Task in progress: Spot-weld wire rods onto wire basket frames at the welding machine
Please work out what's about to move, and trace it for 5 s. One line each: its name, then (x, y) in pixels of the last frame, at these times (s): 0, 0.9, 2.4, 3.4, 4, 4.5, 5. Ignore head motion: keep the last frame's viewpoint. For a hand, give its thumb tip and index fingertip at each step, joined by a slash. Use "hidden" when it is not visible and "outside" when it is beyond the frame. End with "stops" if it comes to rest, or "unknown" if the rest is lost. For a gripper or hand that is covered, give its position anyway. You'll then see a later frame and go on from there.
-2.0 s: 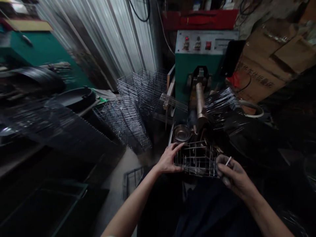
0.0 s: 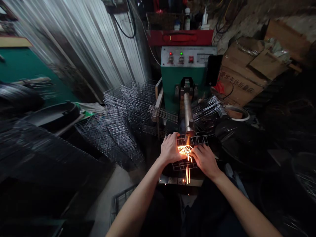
wire basket: (190, 151) (188, 144) (194, 163) (189, 158) (186, 147) (186, 147) (189, 150)
left hand: (186, 154)/(180, 136) (178, 160)/(169, 139) (187, 174)/(185, 143) (184, 162)/(184, 134) (184, 149)/(181, 125) (171, 159)/(161, 138) unknown
right hand: (192, 153)/(192, 154) (214, 163)/(216, 164) (198, 171)/(190, 166) (194, 158)/(194, 160) (193, 146)/(193, 146) (225, 158)/(229, 151) (222, 191)/(214, 176)

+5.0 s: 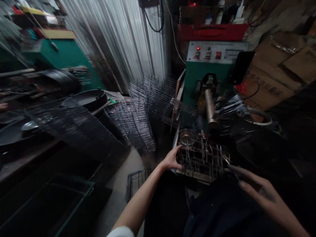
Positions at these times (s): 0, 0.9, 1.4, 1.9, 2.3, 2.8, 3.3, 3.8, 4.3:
wire basket: (205, 143) (213, 151) (210, 148) (207, 144) (203, 140) (202, 138) stops
right hand: (239, 179)/(231, 167) (216, 163)/(207, 155) (213, 154)/(207, 150) (210, 147)/(209, 146) (210, 140)/(211, 139) (210, 137)/(209, 137) (213, 138)/(211, 137) (229, 157)/(228, 156) (223, 122)/(222, 124)

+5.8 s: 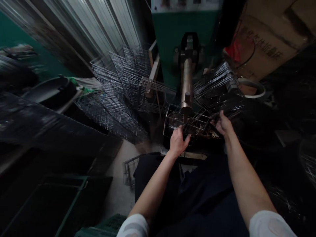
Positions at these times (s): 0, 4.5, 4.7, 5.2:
wire basket: (193, 122) (198, 207) (195, 214) (197, 219)
left hand: (190, 134)/(184, 126) (168, 191)/(172, 185) (159, 191)/(165, 181) (166, 193)/(161, 175)
right hand: (222, 107)/(215, 116) (227, 178)/(223, 166) (229, 187)/(224, 175) (233, 205)/(228, 184)

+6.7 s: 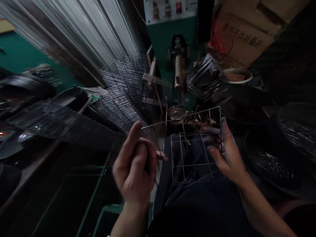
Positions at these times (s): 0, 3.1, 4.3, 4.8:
rectangular wire frame: (184, 142) outside hidden hidden
left hand: (151, 144)/(144, 125) (183, 168)/(167, 144) (168, 154)/(168, 147) (169, 157)/(168, 149)
right hand: (212, 147)/(220, 121) outside (218, 162)/(216, 155) (213, 154)/(212, 153)

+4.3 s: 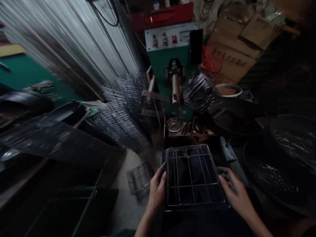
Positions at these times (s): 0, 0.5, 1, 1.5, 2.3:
right hand: (219, 177)/(216, 170) (213, 168)/(212, 167) (213, 169)/(210, 160) (212, 169)/(209, 161) (213, 173)/(210, 165)

